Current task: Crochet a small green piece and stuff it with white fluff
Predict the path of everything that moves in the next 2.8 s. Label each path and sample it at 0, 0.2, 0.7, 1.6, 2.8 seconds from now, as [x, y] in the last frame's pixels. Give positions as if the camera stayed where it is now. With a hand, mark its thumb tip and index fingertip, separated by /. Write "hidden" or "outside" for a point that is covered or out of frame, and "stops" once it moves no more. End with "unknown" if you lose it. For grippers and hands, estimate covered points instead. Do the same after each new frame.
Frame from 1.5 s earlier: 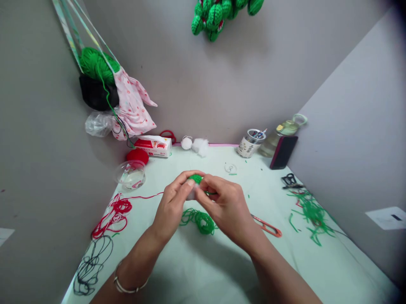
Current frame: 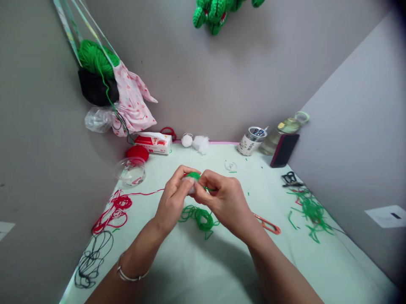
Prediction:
left hand: [196, 177]/[200, 177] [200, 179]/[203, 175] [190, 172]/[194, 174] [191, 176]/[198, 172] [198, 178]/[201, 172]
right hand: [198, 186]/[207, 197] [200, 183]/[212, 197] [191, 188]/[193, 202] [193, 185]/[198, 194] [201, 179]/[207, 192]

